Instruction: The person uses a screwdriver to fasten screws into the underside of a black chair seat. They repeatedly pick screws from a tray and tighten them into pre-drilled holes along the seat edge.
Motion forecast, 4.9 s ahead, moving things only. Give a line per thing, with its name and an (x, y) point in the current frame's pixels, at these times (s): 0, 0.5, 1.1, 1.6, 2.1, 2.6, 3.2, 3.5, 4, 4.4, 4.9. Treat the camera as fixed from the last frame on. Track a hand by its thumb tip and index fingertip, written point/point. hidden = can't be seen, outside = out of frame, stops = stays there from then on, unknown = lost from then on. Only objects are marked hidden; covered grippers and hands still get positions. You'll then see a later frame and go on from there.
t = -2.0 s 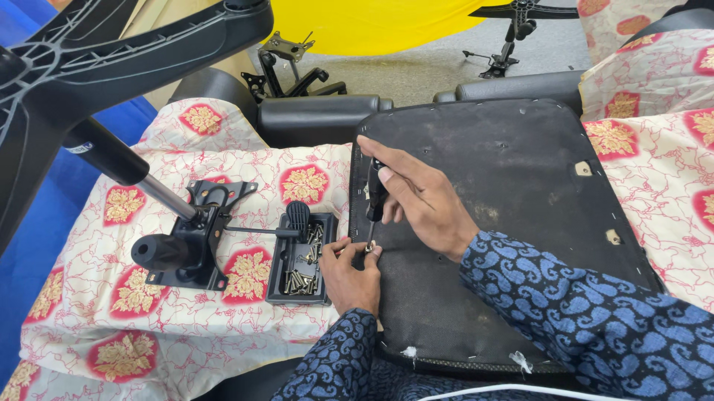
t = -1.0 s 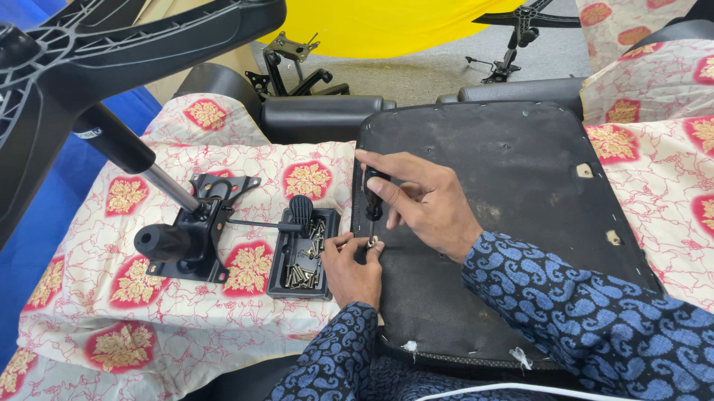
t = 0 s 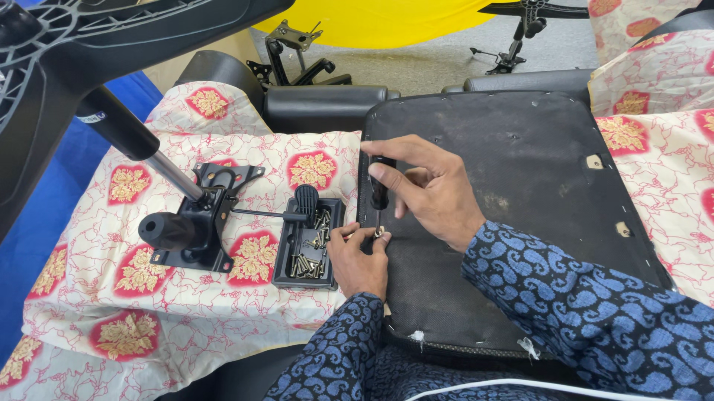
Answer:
black-handled screwdriver: (379, 194) (383, 192) (380, 190) (381, 187) (380, 187) (384, 185) (382, 189) (384, 183) (383, 183) (381, 184) (388, 182)
right hand: (375, 175)/(366, 148) (373, 173)/(369, 143) (374, 161)/(361, 137) (379, 155)/(364, 128) (382, 159)/(366, 134) (393, 160)/(379, 127) (380, 167)/(372, 142) (392, 159)/(375, 128) (390, 160)/(380, 119) (383, 162)/(371, 126) (400, 152)/(383, 122)

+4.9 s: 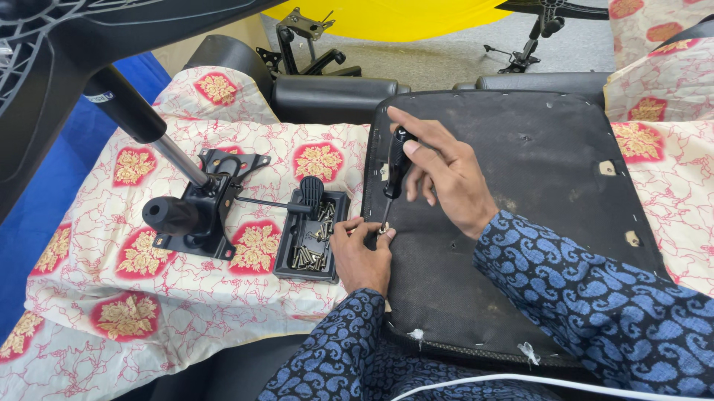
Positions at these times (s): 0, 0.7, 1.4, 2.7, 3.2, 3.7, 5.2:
right hand: (408, 148)/(393, 117) (410, 148)/(393, 118) (395, 155)/(389, 130) (410, 149)/(393, 120) (405, 148)/(391, 119) (395, 153)/(384, 129) (400, 154)/(391, 131)

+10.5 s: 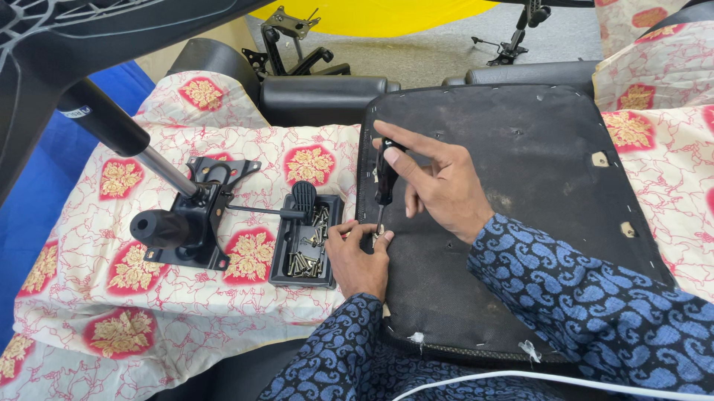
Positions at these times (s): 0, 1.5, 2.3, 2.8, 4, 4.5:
right hand: (391, 160)/(379, 132) (397, 164)/(387, 135) (387, 167)/(375, 142) (393, 170)/(386, 146) (406, 167)/(395, 130) (393, 169)/(384, 143)

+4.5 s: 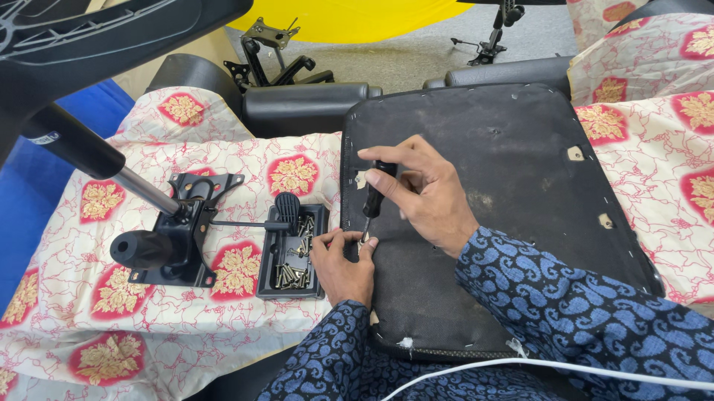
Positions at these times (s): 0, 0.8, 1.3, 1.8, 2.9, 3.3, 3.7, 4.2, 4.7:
right hand: (372, 177)/(362, 151) (376, 175)/(368, 148) (374, 178)/(365, 150) (368, 174)/(362, 140) (374, 167)/(356, 140) (369, 167)/(356, 143) (365, 169)/(352, 147) (371, 168)/(356, 142) (371, 168)/(356, 138)

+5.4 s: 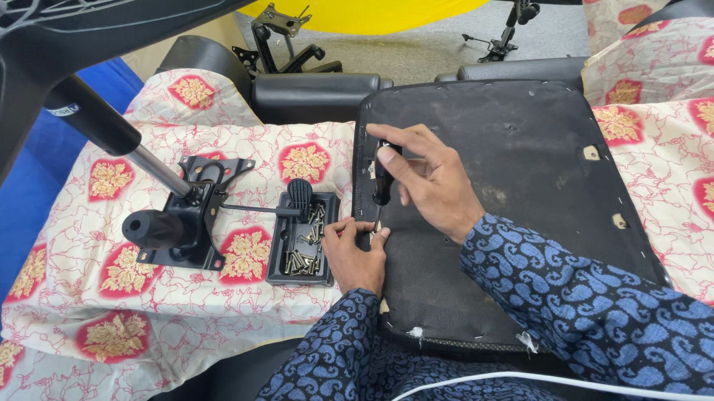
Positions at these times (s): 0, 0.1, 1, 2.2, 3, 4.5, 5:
black-handled screwdriver: (383, 184) (382, 182) (382, 179) (391, 180) (404, 183) (531, 180) (531, 180)
left hand: (387, 233)/(373, 232) (387, 232)/(373, 231) (386, 231)/(371, 229) (385, 233)/(370, 232) (384, 233)/(371, 232) (334, 233)/(322, 226) (293, 251)/(299, 236)
right hand: (386, 156)/(371, 130) (393, 156)/(377, 124) (391, 157)/(379, 125) (399, 160)/(385, 124) (408, 164)/(407, 137) (431, 223)/(424, 217) (425, 225)/(419, 219)

